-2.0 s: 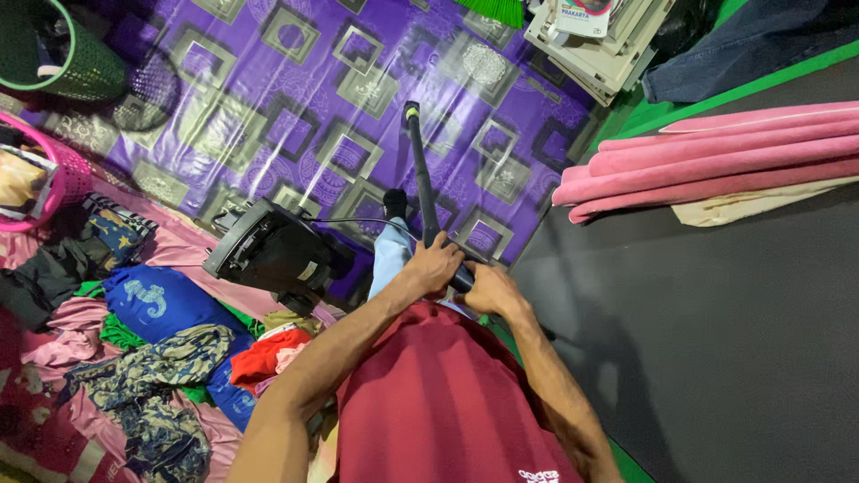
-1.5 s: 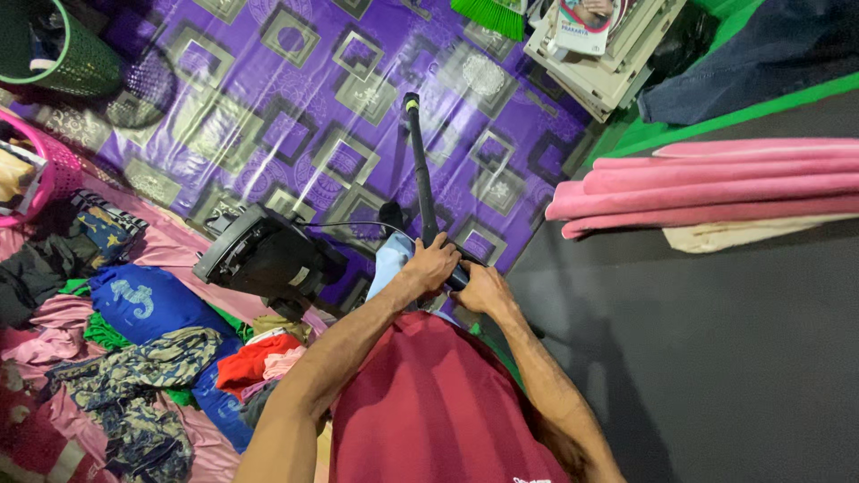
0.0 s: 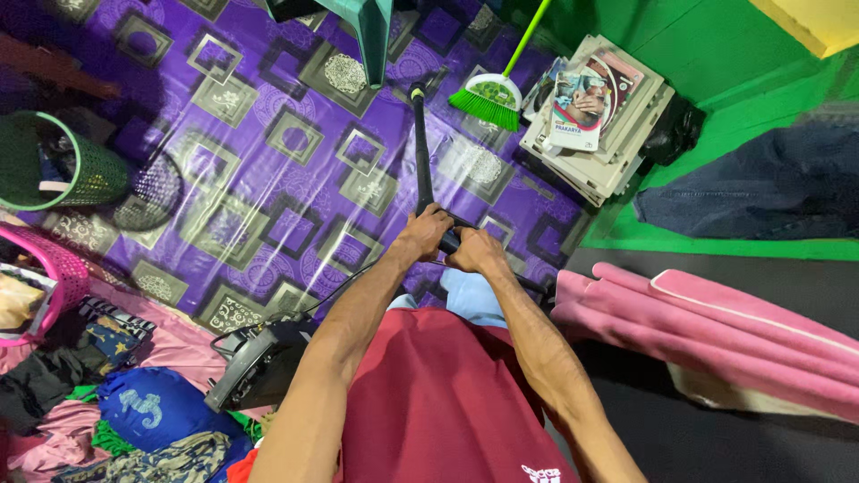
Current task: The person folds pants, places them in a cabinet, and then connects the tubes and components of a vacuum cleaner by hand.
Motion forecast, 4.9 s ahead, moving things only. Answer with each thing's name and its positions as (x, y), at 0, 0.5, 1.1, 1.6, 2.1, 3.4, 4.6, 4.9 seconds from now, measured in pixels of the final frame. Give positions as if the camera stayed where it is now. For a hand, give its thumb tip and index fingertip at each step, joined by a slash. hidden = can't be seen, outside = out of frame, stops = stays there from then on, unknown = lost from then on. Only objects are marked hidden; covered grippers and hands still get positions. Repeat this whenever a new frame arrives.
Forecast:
black stick vacuum cleaner: (424, 181) (424, 128) (425, 106) (427, 119) (420, 195) (426, 265) (434, 259) (441, 279)
left hand: (435, 243)/(449, 226) (442, 194)/(454, 172) (449, 169)/(459, 146) (445, 190)/(458, 165) (423, 264)/(442, 241) (432, 346)/(443, 322) (439, 328)/(450, 310) (444, 372)/(457, 340)
right hand: (448, 261)/(455, 233) (458, 201)/(460, 174) (468, 168)/(466, 149) (464, 194)/(463, 170) (440, 280)/(451, 245) (440, 366)/(454, 332) (450, 356)/(462, 321) (449, 383)/(466, 350)

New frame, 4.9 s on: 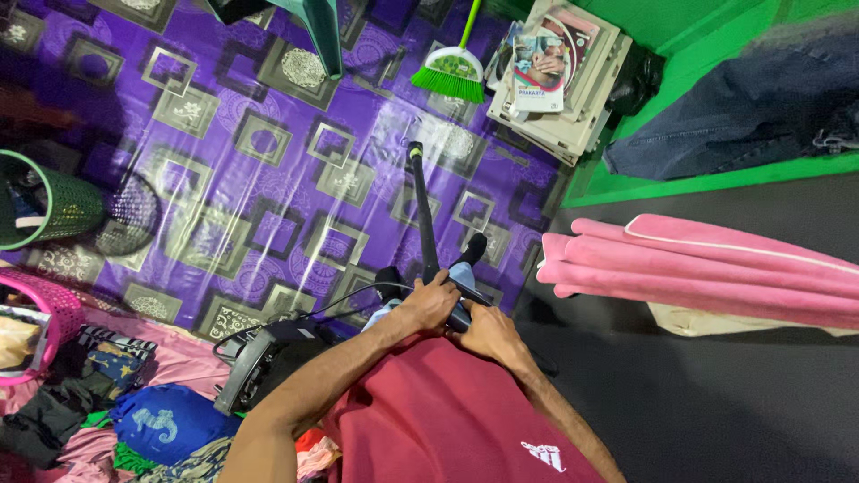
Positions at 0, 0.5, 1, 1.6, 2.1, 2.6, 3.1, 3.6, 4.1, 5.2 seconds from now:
black stick vacuum cleaner: (427, 239) (430, 195) (423, 194) (407, 228) (388, 234) (398, 232) (394, 220) (408, 261) (435, 311) (408, 291)
left hand: (444, 329)/(452, 297) (444, 255)/(449, 244) (435, 262)/(444, 242) (430, 291)/(434, 280) (421, 306)/(425, 284) (435, 295)/(437, 280) (425, 299)/(430, 265) (447, 318)/(449, 299) (472, 357)/(475, 344) (448, 354)/(451, 331)
right hand: (446, 335)/(460, 303) (447, 278)/(459, 246) (445, 276)/(451, 247) (439, 324)/(443, 290) (428, 325)/(430, 288) (443, 318)/(443, 287) (442, 302)/(441, 277) (465, 347)/(460, 313) (496, 394)/(489, 362) (463, 375)/(459, 343)

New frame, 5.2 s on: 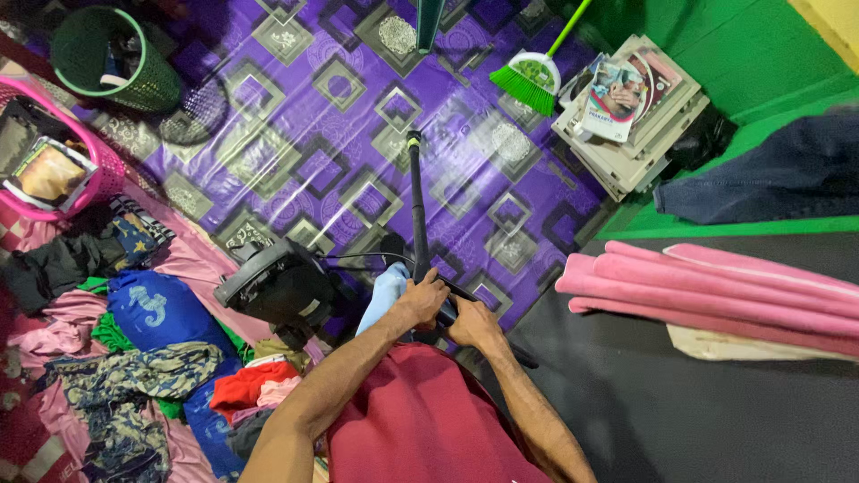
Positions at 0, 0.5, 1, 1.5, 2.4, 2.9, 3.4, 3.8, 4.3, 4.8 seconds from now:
black stick vacuum cleaner: (420, 236) (417, 210) (403, 178) (392, 134) (404, 166) (410, 134) (409, 111) (397, 88) (383, 59) (364, 18)
left hand: (434, 313)/(444, 294) (433, 299)/(441, 278) (417, 261)/(427, 238) (407, 219)/(419, 196) (427, 238)/(431, 228) (436, 206)/(441, 191) (431, 189)/(441, 168) (419, 165)/(430, 144) (411, 134)/(418, 117) (390, 96)/(395, 83)
right hand: (444, 325)/(450, 298) (440, 305)/(444, 272) (425, 264)/(431, 238) (426, 209)/(427, 197) (436, 244)/(438, 222) (442, 204)/(447, 184) (446, 181)/(448, 162) (432, 150)/(436, 137) (424, 114)/(427, 104) (392, 70)/(400, 63)

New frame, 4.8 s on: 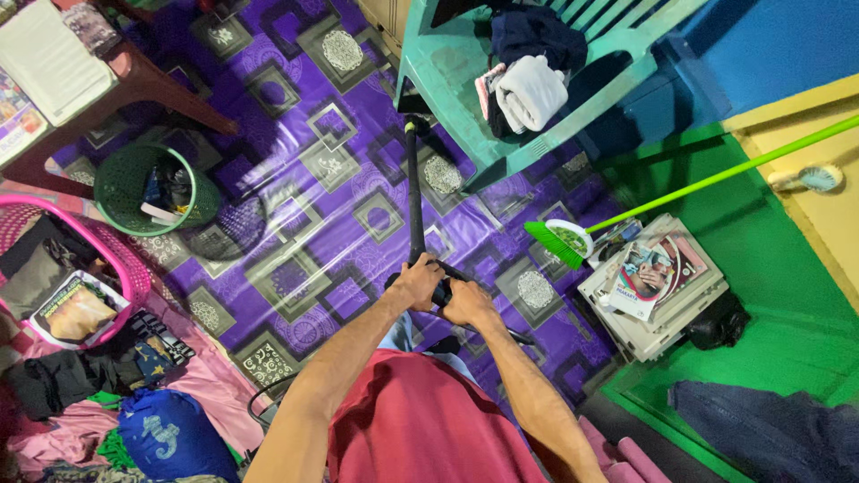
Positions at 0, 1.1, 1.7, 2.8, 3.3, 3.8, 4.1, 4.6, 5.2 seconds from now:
black stick vacuum cleaner: (416, 221) (437, 328) (452, 414) (458, 358) (457, 394) (442, 398) (439, 362) (440, 311) (442, 293)
left hand: (431, 292)/(437, 277) (439, 403)/(456, 379) (465, 482)/(473, 462) (449, 433)/(466, 409) (460, 469)/(471, 448) (446, 477)/(459, 452) (449, 435)/(457, 417) (455, 376)/(462, 357) (453, 369)/(468, 340)
right hand: (443, 309)/(450, 288) (464, 429)/(467, 398) outside (467, 470)/(477, 436) outside/(483, 480) outside (457, 482)/(465, 440) (471, 400)/(479, 357) (479, 374)/(477, 344)

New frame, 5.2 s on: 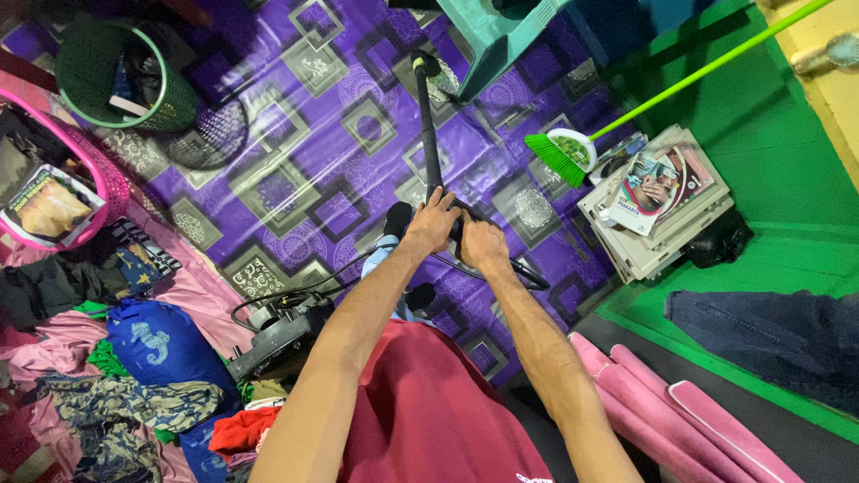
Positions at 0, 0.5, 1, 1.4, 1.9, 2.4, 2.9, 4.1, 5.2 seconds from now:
black stick vacuum cleaner: (431, 158) (439, 209) (453, 267) (464, 281) (468, 243) (458, 251) (441, 248) (435, 134) (412, 160)
left hand: (443, 242)/(458, 213) (444, 295)/(459, 264) (461, 355)/(472, 336) (461, 369)/(479, 350) (457, 316)/(478, 300) (456, 322)/(469, 305) (447, 322)/(456, 310) (430, 224)/(451, 202) (420, 253)/(435, 234)
right hand: (468, 240)/(467, 212) (472, 296)/(472, 283) (465, 376)/(483, 353) (466, 388)/(485, 365) (472, 338)/(486, 317) (466, 348)/(476, 329) (450, 354)/(465, 330) (448, 229)/(458, 205) (433, 258)/(439, 229)

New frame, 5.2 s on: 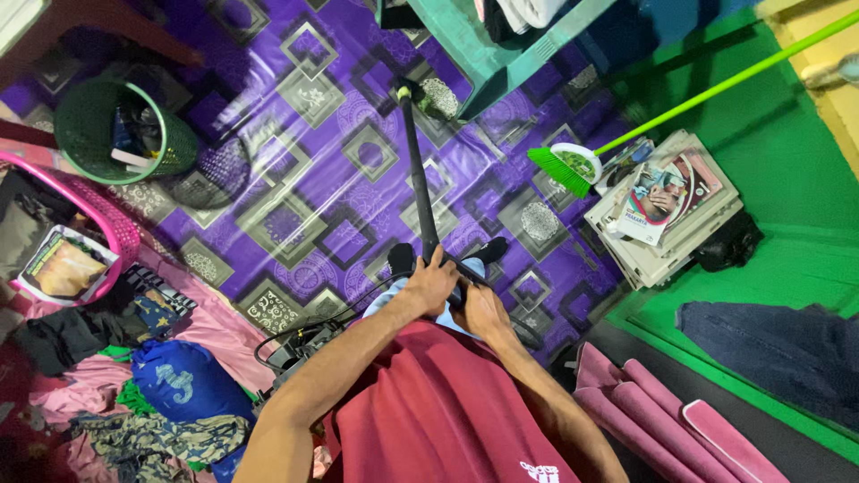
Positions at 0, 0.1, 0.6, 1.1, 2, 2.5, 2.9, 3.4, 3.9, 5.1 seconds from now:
black stick vacuum cleaner: (424, 208) (420, 196) (401, 146) (404, 170) (436, 277) (455, 332) (476, 377) (462, 362) (469, 304) (480, 414)
left hand: (438, 296)/(452, 275) (436, 277)/(448, 260) (419, 231)/(432, 199) (419, 253)/(435, 226) (441, 354)/(458, 322) (454, 421)/(474, 384) (470, 461)/(492, 432) (446, 438)/(471, 409) (452, 369)/(474, 346) outside/(492, 467)
right hand: (453, 308)/(457, 276) (450, 295)/(453, 263) (441, 226)/(440, 211) (442, 257)/(445, 242) (464, 367)/(467, 350) (480, 433)/(485, 406) outside/(515, 468) outside/(507, 464) (507, 416)/(512, 385) outside

